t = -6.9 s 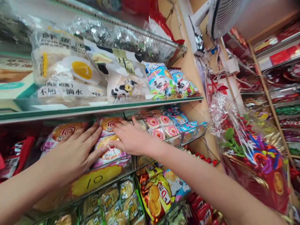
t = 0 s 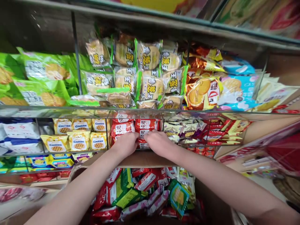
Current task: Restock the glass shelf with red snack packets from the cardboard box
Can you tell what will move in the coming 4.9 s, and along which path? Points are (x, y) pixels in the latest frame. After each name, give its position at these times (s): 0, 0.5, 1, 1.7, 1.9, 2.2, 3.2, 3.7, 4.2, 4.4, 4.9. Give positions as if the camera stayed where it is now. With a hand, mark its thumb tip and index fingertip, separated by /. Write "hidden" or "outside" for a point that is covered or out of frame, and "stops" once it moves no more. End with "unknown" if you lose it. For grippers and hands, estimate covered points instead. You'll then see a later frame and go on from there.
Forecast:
red and white snack packet: (146, 181) (146, 181) (153, 192) (153, 183) (140, 174) (146, 175) (144, 136) (146, 138) stops
pink and white round-cracker packet: (158, 204) (158, 204) (158, 204) (158, 204) (158, 204) (158, 204) (158, 204) (158, 204) (155, 203) (153, 201) (169, 206)
right hand: (150, 140)/(147, 142) (154, 170)/(152, 168) (162, 194)/(161, 188) (166, 190)/(164, 198) (158, 194)/(152, 196) (157, 178)/(157, 155) (155, 136)/(151, 137) (163, 210)/(156, 204) (164, 206)/(158, 194) (159, 198)/(153, 186) (179, 203)/(166, 203)

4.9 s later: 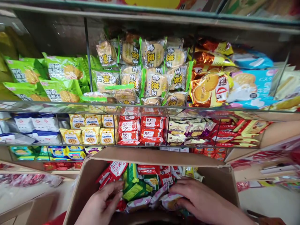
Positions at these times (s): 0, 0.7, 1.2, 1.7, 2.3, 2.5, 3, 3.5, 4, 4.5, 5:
pink and white round-cracker packet: (172, 201) (158, 197) stops
red and white snack packet: (148, 170) (155, 178) (157, 180) (145, 174) (123, 139) (122, 139) (126, 138) stops
red and white snack packet: (166, 179) (166, 179) (166, 179) (166, 179) (166, 179) (166, 179) (166, 179) (166, 179) (166, 179) (166, 179) (145, 186)
left hand: (124, 194)/(128, 187) (129, 201)/(129, 174) (141, 182)/(142, 168) (143, 187)/(139, 181) (114, 190)/(115, 178) (114, 192)/(116, 182) (122, 188)/(124, 183) (106, 187)/(108, 176) (113, 184)/(115, 168) (119, 187)/(121, 174) (138, 191)/(140, 177)
right hand: (181, 199)/(168, 198) (164, 183)/(157, 173) (163, 179)/(159, 174) (154, 175)/(154, 162) (128, 138)/(121, 134) (130, 136)/(123, 138) (130, 134)/(130, 136) (131, 134)/(130, 136) (149, 167)/(141, 171) (171, 180)/(166, 175) (154, 189)/(155, 180)

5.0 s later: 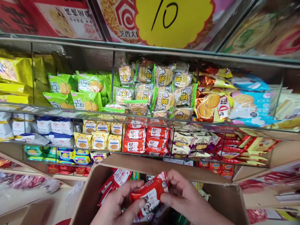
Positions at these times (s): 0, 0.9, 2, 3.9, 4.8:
red and white snack packet: (150, 196) (152, 142) (155, 144) (157, 142) (157, 142)
red and white snack packet: (154, 180) (154, 180) (154, 180) (149, 192) (141, 129)
left hand: (144, 199)/(146, 185) (131, 137)/(137, 129) (131, 135)/(137, 133) unknown
right hand: (160, 198)/(161, 189) (149, 139)/(149, 139) (161, 146)/(160, 150) (166, 186)/(169, 186) (150, 132)/(149, 130)

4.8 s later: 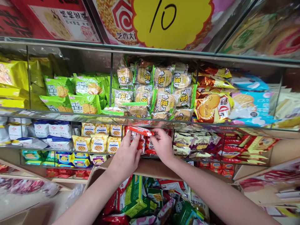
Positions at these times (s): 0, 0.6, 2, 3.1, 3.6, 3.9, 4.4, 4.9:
red and white snack packet: (172, 186) (172, 186) (172, 186) (172, 186) (171, 182) (175, 200) (163, 187) (159, 135)
left hand: (139, 148)/(138, 135) (137, 144)/(136, 128) (137, 147)/(138, 129) (120, 209)/(131, 198) unknown
right hand: (150, 134)/(149, 132) (143, 131)/(144, 128) (155, 143)/(149, 135) (186, 207)/(181, 205) (179, 189)/(176, 186) outside (169, 193)/(169, 165) (167, 143)/(156, 139)

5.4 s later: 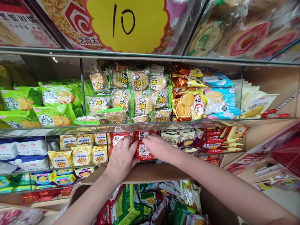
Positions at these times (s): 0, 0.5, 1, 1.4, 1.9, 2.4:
left hand: (136, 156)/(138, 140) (134, 151)/(137, 138) (131, 150)/(133, 144) (134, 151)/(136, 142) (136, 149)/(135, 139) (140, 144)/(140, 132)
right hand: (148, 145)/(145, 146) (148, 144)/(146, 144) (143, 141)/(137, 139) (139, 139)/(132, 132) (157, 138)/(152, 137) (158, 140)/(156, 139)

